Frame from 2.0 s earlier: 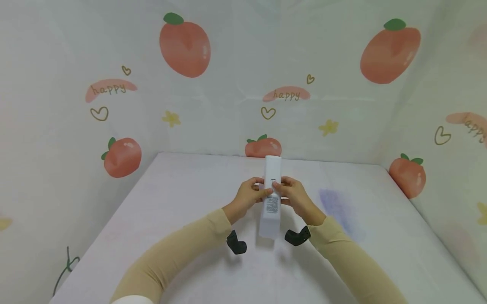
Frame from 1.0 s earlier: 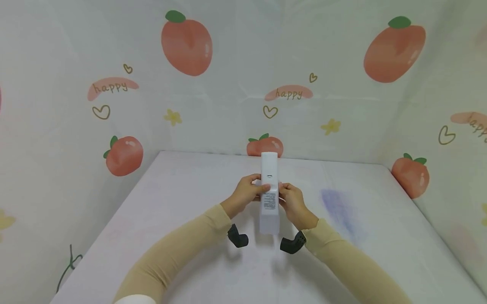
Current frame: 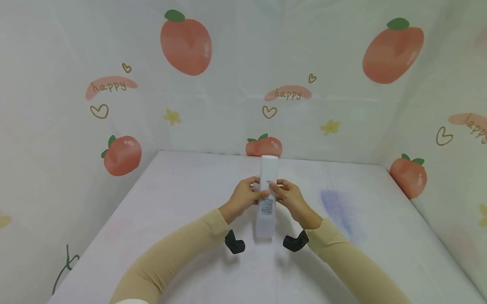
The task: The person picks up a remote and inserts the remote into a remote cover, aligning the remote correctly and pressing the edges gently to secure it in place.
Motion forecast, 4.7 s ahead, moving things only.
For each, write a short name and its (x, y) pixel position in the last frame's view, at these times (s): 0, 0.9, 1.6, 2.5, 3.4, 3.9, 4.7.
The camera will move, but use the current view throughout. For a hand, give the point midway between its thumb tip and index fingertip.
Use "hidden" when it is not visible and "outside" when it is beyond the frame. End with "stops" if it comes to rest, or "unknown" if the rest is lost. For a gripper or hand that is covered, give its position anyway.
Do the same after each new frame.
white remote in translucent cover: (267, 194) (272, 193) (275, 192) (271, 194) (273, 195) (277, 195) (273, 196)

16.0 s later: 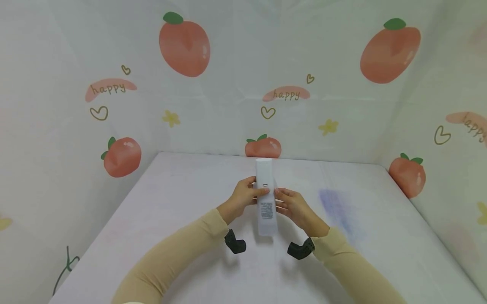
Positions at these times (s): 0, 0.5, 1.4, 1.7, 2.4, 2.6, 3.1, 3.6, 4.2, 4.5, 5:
white remote in translucent cover: (266, 196) (272, 197) (269, 198) (268, 199) (275, 201) (274, 202) (272, 205) (269, 205) (273, 201) (271, 205) (267, 196)
left hand: (265, 185) (272, 188) (269, 188) (267, 192) (265, 189) (266, 197) (263, 196) (261, 191) (267, 188) (271, 196) (268, 188)

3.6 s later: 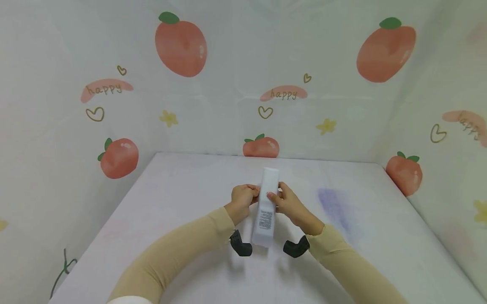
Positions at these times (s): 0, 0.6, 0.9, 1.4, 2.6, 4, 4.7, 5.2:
white remote in translucent cover: (267, 205) (271, 201) (269, 205) (265, 196) (270, 190) (272, 197) (265, 203) (272, 197)
left hand: (259, 191) (265, 188) (269, 195) (266, 187) (269, 180) (262, 191) (260, 188) (263, 183)
right hand: (267, 191) (270, 186) (268, 189) (270, 189) (273, 175) (270, 183) (265, 190) (271, 183)

